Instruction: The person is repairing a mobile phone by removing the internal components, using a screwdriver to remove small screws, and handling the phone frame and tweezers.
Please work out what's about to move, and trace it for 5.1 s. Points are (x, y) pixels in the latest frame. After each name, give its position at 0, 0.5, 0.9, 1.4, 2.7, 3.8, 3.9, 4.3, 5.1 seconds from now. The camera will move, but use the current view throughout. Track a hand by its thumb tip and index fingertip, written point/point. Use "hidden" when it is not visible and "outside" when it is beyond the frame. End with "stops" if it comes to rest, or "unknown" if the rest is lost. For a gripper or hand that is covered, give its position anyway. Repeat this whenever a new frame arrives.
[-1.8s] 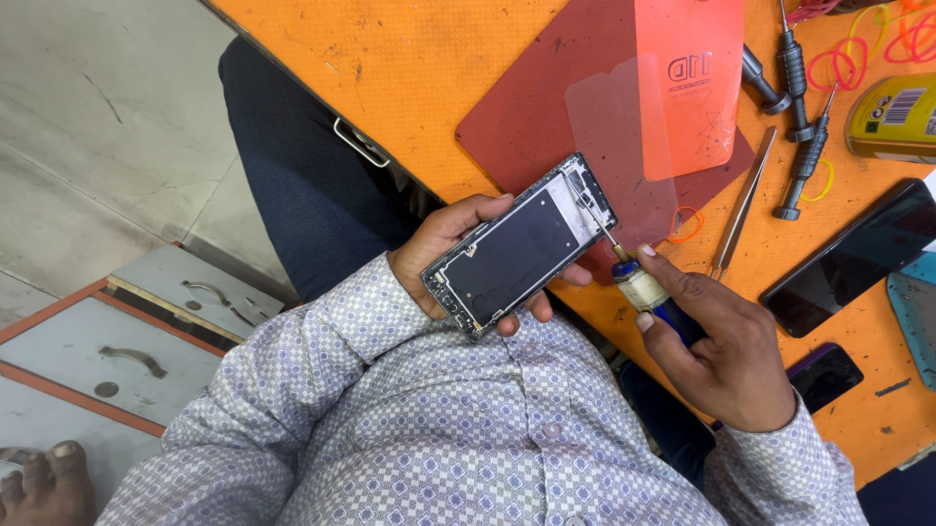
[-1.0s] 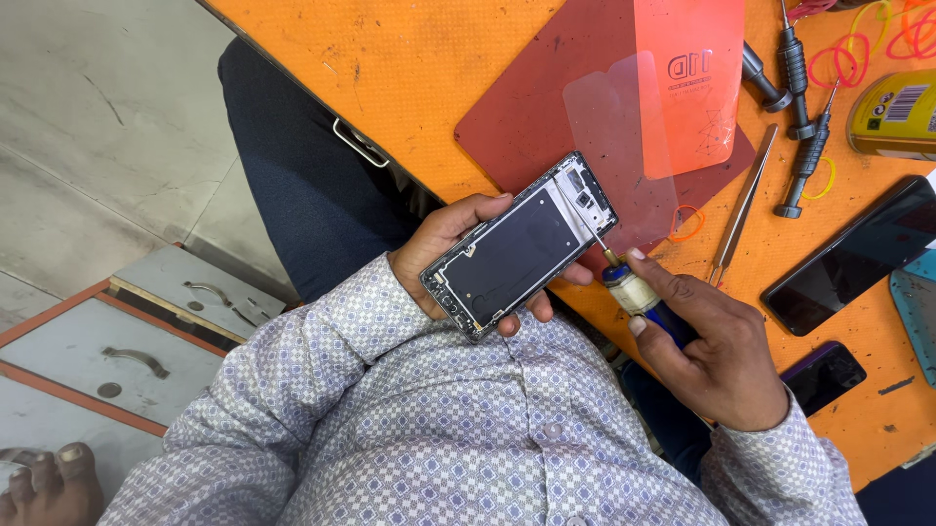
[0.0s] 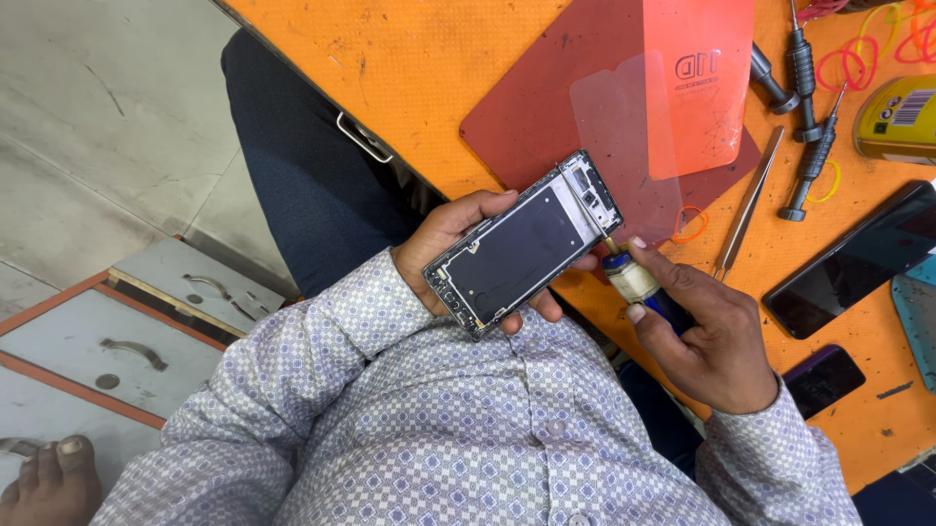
blue and yellow electric rotary tool: (638, 286) (634, 290) (629, 295) (620, 305) (602, 350) (575, 359) stops
left hand: (507, 190)/(581, 214) (508, 189)/(582, 214) (509, 190)/(581, 216) (497, 172)/(578, 216) (493, 169)/(579, 224) (513, 190)/(580, 224) stops
right hand: (633, 312)/(637, 247) (632, 319)/(634, 252) (628, 321)/(629, 257) (618, 330)/(619, 264) (601, 377)/(596, 306) (569, 379)/(567, 321) stops

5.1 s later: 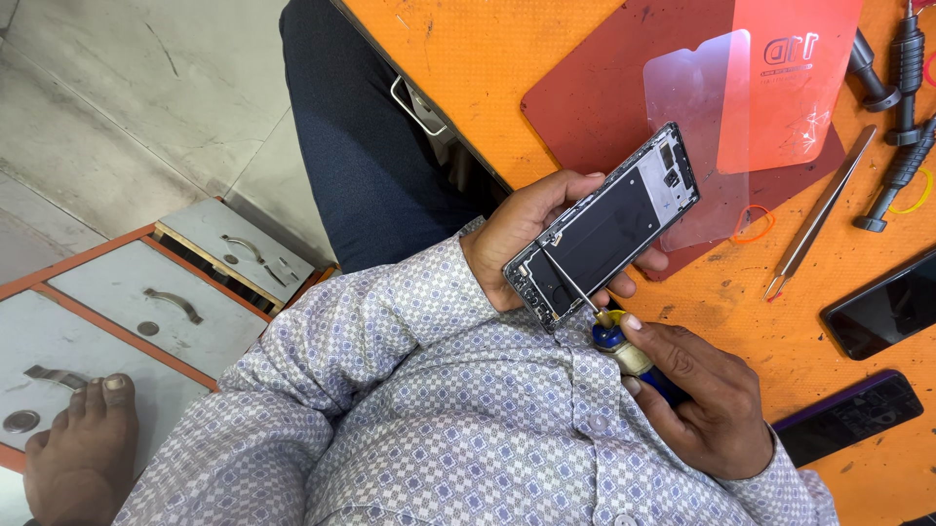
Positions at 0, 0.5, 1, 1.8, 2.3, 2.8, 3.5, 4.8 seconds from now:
open phone frame: (601, 225) (604, 225) (607, 224) (610, 233) (609, 224) (609, 219) (614, 219) (624, 212)
left hand: (586, 172)/(654, 213) (589, 174)/(656, 215) (592, 173)/(662, 214) (597, 183)/(662, 219) (595, 175)/(658, 212) (595, 167)/(658, 209) (603, 169)/(665, 209) (610, 167)/(672, 200)
right hand: (623, 380)/(628, 319) (624, 383)/(622, 324) (618, 376)/(625, 319) (626, 378)/(639, 319) (625, 384)/(632, 326) (628, 387)/(629, 329) (626, 390)/(629, 331) (629, 395)/(621, 341)

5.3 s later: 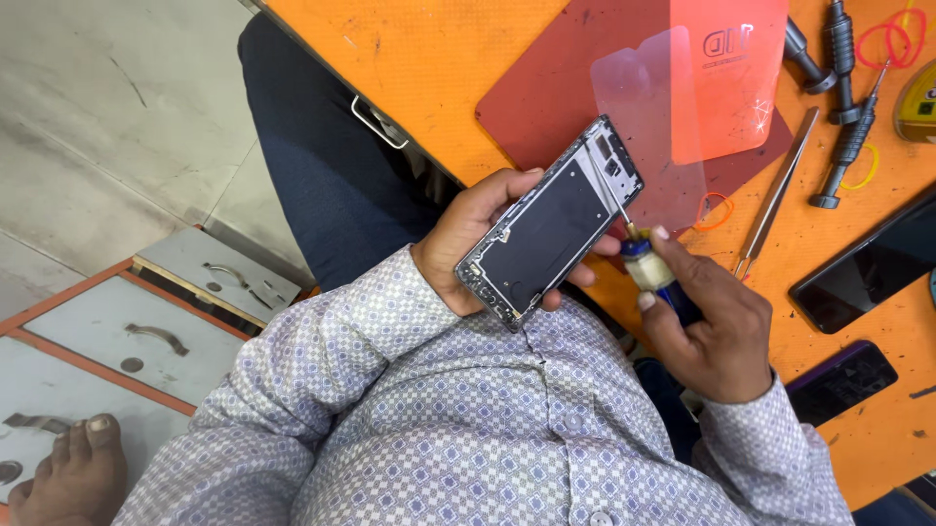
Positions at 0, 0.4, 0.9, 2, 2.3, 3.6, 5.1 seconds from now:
blue and yellow electric rotary tool: (651, 273) (661, 251) (663, 249) (658, 254) (655, 250) (658, 260) (652, 262)
left hand: (533, 168)/(608, 202) (525, 164)/(602, 188) stops
right hand: (654, 293)/(663, 233) (664, 272)/(672, 208) (666, 271)/(675, 205) (659, 280)/(672, 207) (655, 275)/(667, 205) (662, 284)/(663, 216) (654, 283)/(654, 218)

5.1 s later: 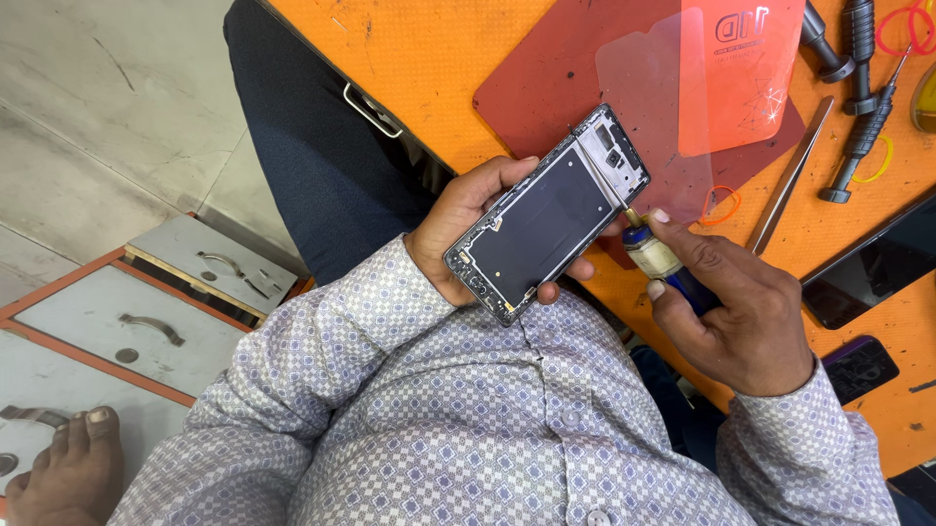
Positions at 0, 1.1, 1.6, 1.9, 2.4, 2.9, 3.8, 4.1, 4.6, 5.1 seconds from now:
blue and yellow electric rotary tool: (657, 262) (657, 269) (659, 270) (641, 286) (625, 302) (636, 293) (623, 320) (618, 321) (607, 330) (633, 338)
left hand: (524, 154)/(604, 181) (525, 156)/(600, 188) (524, 157)/(599, 189) (505, 138)/(595, 188) (496, 129)/(601, 187) (492, 126)/(598, 191) (495, 125)/(602, 189) (494, 123)/(602, 190) (489, 120)/(605, 185) (539, 154)/(608, 196)
right hand: (659, 283)/(659, 216) (661, 291)/(660, 222) (661, 295)/(659, 225) (643, 312)/(639, 243) (626, 330)/(621, 255) (636, 318)/(631, 247) (623, 340)/(615, 270) (619, 346)/(611, 273) (609, 354)/(599, 285) (636, 352)/(641, 287)

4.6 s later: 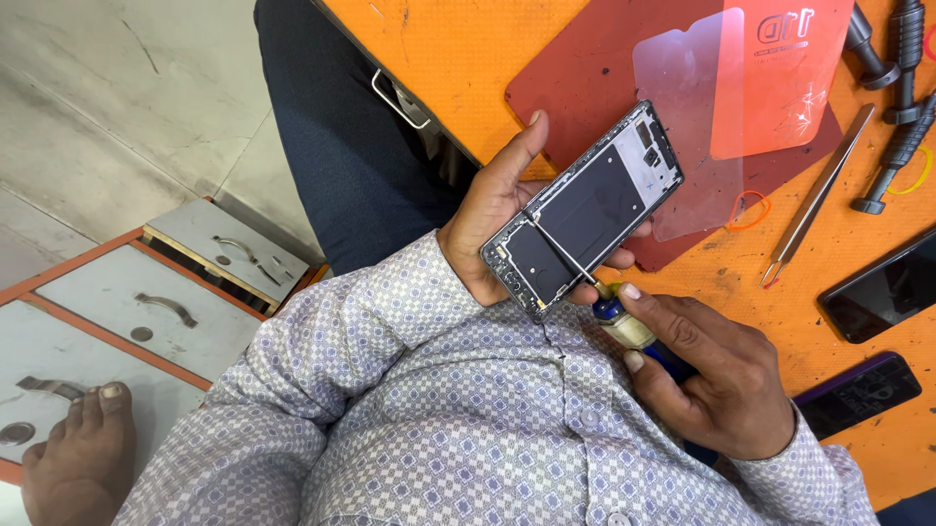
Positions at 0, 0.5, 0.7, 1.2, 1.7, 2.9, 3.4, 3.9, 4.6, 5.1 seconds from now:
open phone frame: (582, 207) (588, 207) (621, 171) (673, 124) (673, 124) (582, 201) (547, 239) (546, 231) (548, 221) (544, 219)
blue and yellow electric rotary tool: (632, 332) (658, 341) (757, 317) (694, 368) (673, 385) (885, 210) stops
metal tweezers: (820, 193) (820, 193) (820, 193) (820, 193) (820, 193) (932, 226) (793, 243) (700, 279) (700, 283) (672, 238)
left hand: (524, 114)/(639, 185) (576, 151)/(643, 196) (606, 180)/(630, 183) (603, 297)/(611, 269) (530, 258)/(515, 252) (558, 215)/(616, 180) (541, 151)/(621, 225) (542, 161)/(610, 216) (543, 149)/(610, 208) (544, 149)/(609, 211)
right hand: (633, 356)/(628, 286) (661, 356)/(672, 290) (756, 343)/(802, 273) (707, 393)/(711, 325) (693, 421)/(684, 347) (858, 267)/(878, 257) (719, 191)/(745, 188) (662, 225)/(696, 235) (665, 216)/(692, 233) (646, 183)/(669, 207)

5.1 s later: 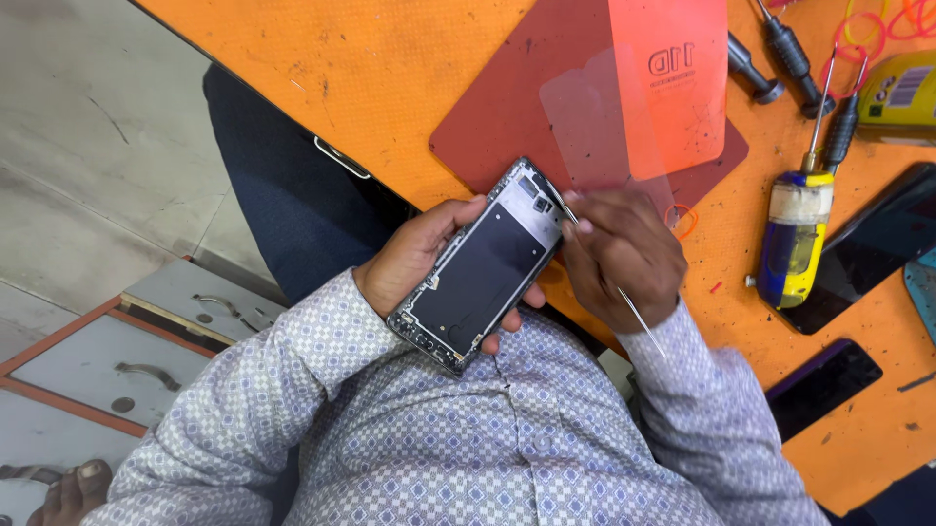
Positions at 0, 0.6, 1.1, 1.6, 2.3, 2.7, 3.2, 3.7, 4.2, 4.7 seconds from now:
open phone frame: (478, 264) (485, 268) (479, 265) (482, 261) (489, 259) (488, 264) (498, 277) (501, 278) (509, 298) (512, 298)
metal tweezers: (603, 266) (624, 280) (617, 254) (630, 267) (648, 293) (716, 276) (665, 226) (701, 243) (628, 240) (665, 202)
left hand: (473, 198)/(540, 249) (480, 201)/(545, 249) (475, 197)/(543, 248) (470, 197)/(542, 241) (472, 194)/(544, 239) (474, 196)/(546, 238) (496, 220)/(552, 274) (499, 219)/(547, 269) (522, 239)/(558, 289) (521, 241)/(556, 295)
right hand: (568, 221)/(589, 242) (571, 212)/(591, 226) (567, 197)/(580, 203) (581, 211)/(600, 220) (605, 230)/(623, 246) (647, 238)/(653, 247) (602, 246)/(602, 238) (638, 242)/(632, 249) (606, 196)/(613, 196) (597, 218)/(632, 219)

